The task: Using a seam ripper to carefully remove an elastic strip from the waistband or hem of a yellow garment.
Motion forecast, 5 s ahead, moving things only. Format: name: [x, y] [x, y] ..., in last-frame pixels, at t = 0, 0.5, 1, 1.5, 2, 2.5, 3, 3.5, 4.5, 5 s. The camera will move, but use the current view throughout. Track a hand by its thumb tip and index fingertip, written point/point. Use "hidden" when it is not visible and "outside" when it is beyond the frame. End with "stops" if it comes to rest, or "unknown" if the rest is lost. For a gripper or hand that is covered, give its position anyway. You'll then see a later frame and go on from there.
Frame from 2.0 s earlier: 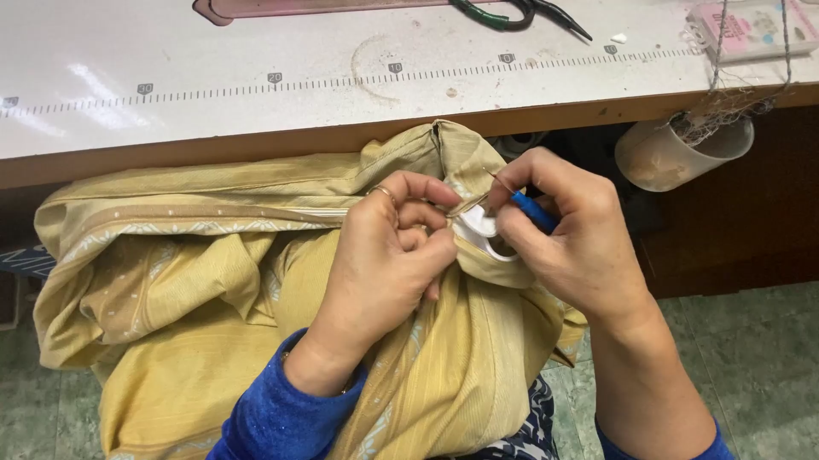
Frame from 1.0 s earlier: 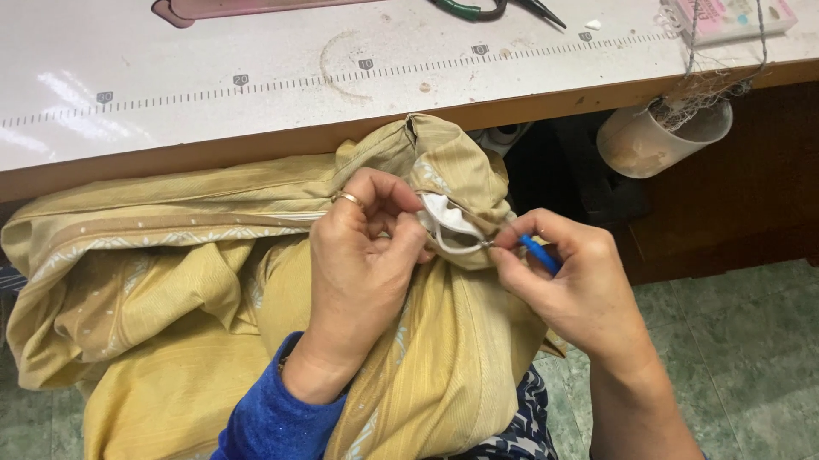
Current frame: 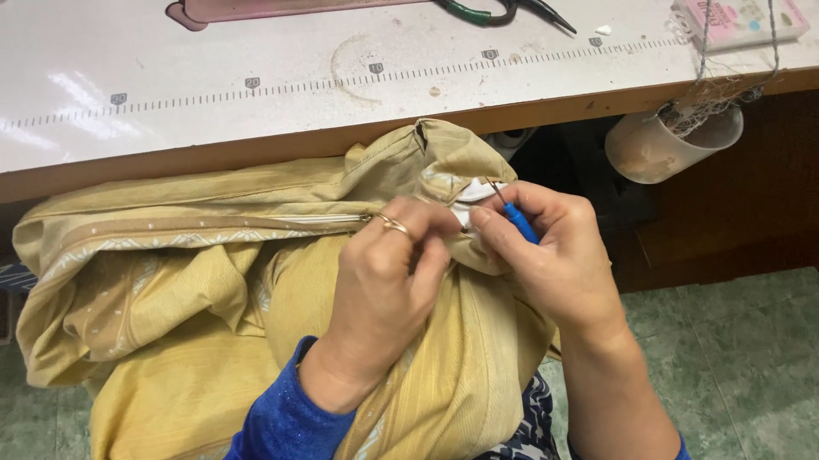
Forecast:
blue seam ripper: [516, 217] [514, 227] [510, 219] [519, 221] [531, 208] [507, 213] [522, 219] [529, 217] [522, 257] [518, 279]
left hand: [430, 229]/[450, 230] [438, 242]/[453, 235] [478, 284]/[441, 286] [453, 258]/[490, 249] [478, 290]/[470, 293] [453, 224]/[433, 211] [447, 230]/[452, 216] [457, 230]/[457, 233] [441, 215]/[436, 242] [444, 215]/[442, 240]
right hand: [473, 210]/[485, 241] [478, 234]/[483, 251] [480, 218]/[468, 208] [459, 236]/[482, 242] [491, 218]/[517, 232] [472, 213]/[457, 219] [473, 212]/[475, 231] [482, 221]/[494, 229] [513, 237]/[474, 214] [474, 239]/[454, 214]

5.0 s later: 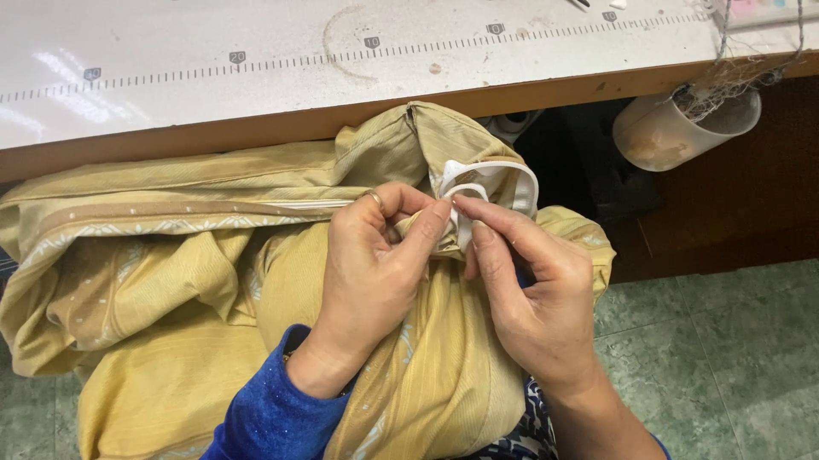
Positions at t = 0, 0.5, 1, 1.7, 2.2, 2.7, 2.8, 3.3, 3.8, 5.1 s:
blue seam ripper: [522, 272] [522, 274] [518, 278] [516, 276] [501, 277] [500, 280] [502, 280] [505, 285] hidden [512, 247]
right hand: [477, 229]/[455, 202] [475, 230]/[456, 201] [470, 239]/[454, 203] [472, 236]/[458, 207] [464, 238]/[457, 212] [463, 237]/[456, 216] [469, 235]/[459, 215] [470, 238]/[464, 217] [482, 231]/[472, 220] [482, 222]/[467, 212]

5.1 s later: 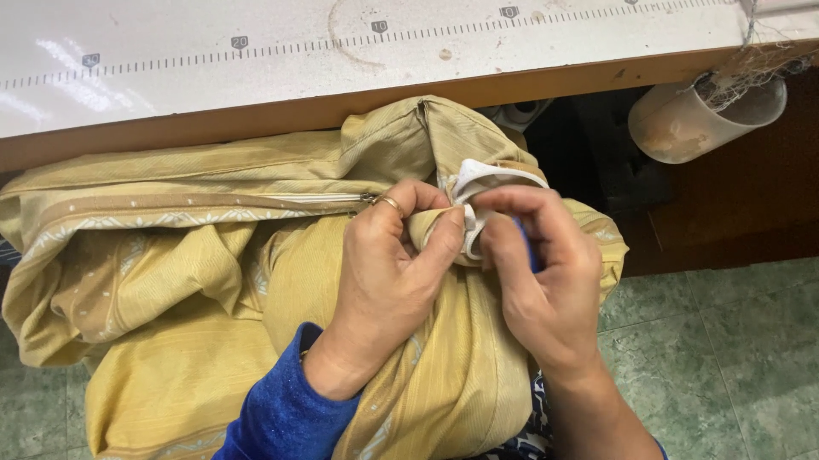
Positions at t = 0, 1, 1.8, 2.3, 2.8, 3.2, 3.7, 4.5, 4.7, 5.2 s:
blue seam ripper: [525, 243] [531, 276] [526, 277] [522, 274] [521, 251] [519, 233] [522, 240] [530, 277] stops
left hand: [459, 211]/[448, 228] [458, 222]/[456, 225] [464, 218]/[456, 231] [462, 209]/[462, 237] [458, 211]/[457, 227] stops
right hand: [494, 217]/[479, 206] [489, 228]/[471, 208] [485, 232]/[476, 211] [490, 226]/[483, 224] [486, 211]/[479, 222] [483, 214]/[487, 225] [482, 224]/[489, 224] [488, 238]/[475, 209] [480, 239]/[472, 207] [481, 235]/[471, 208]

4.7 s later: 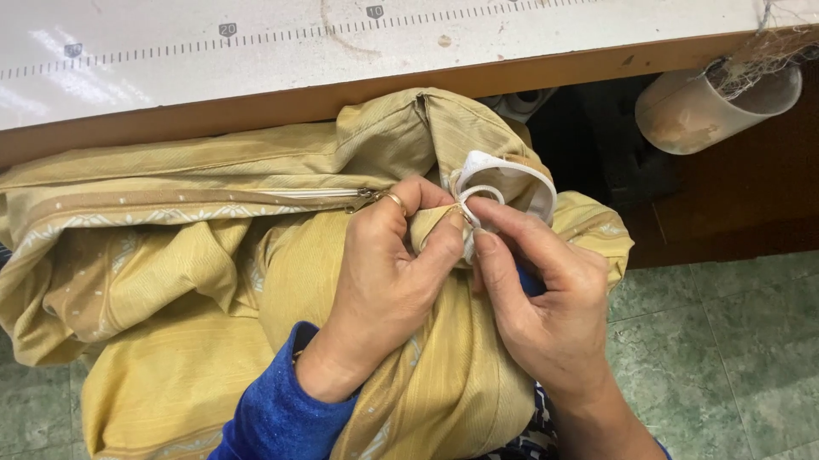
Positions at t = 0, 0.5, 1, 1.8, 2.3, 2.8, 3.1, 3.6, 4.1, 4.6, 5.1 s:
blue seam ripper: [527, 276] [527, 276] [515, 275] [514, 277] [518, 264] [517, 229] [525, 232] [516, 225] [523, 283] [527, 276] [521, 275]
left hand: [455, 216]/[455, 225] [463, 221]/[453, 227] [458, 216]/[451, 222] [445, 204]/[449, 231] [462, 216]/[458, 244] [454, 207]/[453, 229] [458, 217]/[448, 216] [455, 210]/[450, 220] stops
right hand: [481, 237]/[473, 203] [482, 233]/[471, 204] [475, 229]/[468, 205] [477, 229]/[466, 212] [481, 212]/[488, 231] [479, 209]/[478, 219] [481, 209]/[485, 221] [474, 205]/[480, 207] [476, 236]/[463, 207] [481, 231]/[469, 205] [479, 229]/[470, 210]

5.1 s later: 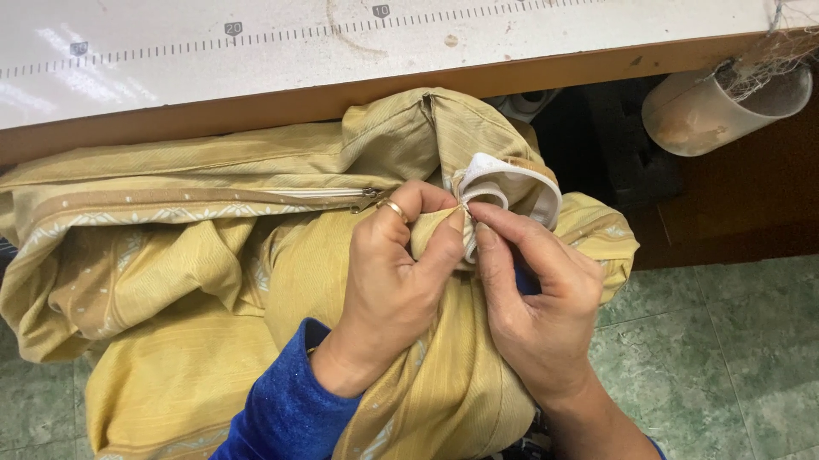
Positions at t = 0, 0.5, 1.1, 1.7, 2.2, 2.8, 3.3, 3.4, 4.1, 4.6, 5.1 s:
blue seam ripper: [526, 277] [535, 266] [529, 233] [535, 277] [530, 281] [527, 280] [528, 276] [533, 276] [528, 248] [525, 229] [519, 227]
left hand: [459, 216]/[457, 223] [460, 214]/[460, 228] [465, 221]/[461, 226] [463, 218]/[458, 220] [462, 218]/[455, 223] [460, 222]/[455, 224] [465, 226]/[466, 240] [464, 224]/[464, 239] [473, 225]/[463, 252] [462, 221]/[453, 226] [458, 227]/[456, 229]
right hand: [484, 230]/[475, 211] [493, 215]/[480, 210] [484, 219]/[490, 221] [490, 229]/[480, 218] [490, 232]/[509, 211] [483, 231]/[477, 210] [485, 232]/[485, 217] [490, 232]/[486, 215] [488, 214]/[494, 231] [477, 212]/[482, 224] [477, 210]/[486, 226]

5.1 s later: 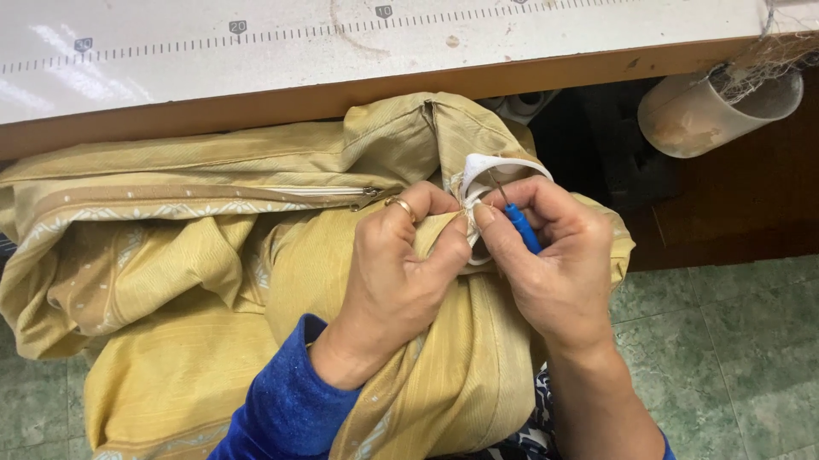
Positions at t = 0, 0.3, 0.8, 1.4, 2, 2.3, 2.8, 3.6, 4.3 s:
blue seam ripper: [518, 224] [511, 225] [533, 272] [526, 272] [528, 270] [522, 250] [523, 226] [523, 224] [533, 266]
left hand: [459, 223]/[457, 225] [459, 211]/[451, 220] [454, 209]/[453, 214] [456, 216]/[451, 220] [462, 212]/[462, 228] [464, 217]/[463, 226] [463, 214]/[451, 202] [473, 209]/[462, 213] [461, 201]/[455, 211]
right hand: [478, 207]/[486, 223] [473, 206]/[494, 203] [488, 229]/[466, 199] [480, 231]/[466, 209] [485, 226]/[477, 215] [475, 208]/[479, 218] [484, 207]/[491, 212] [483, 210]/[486, 217] [485, 229]/[472, 196]

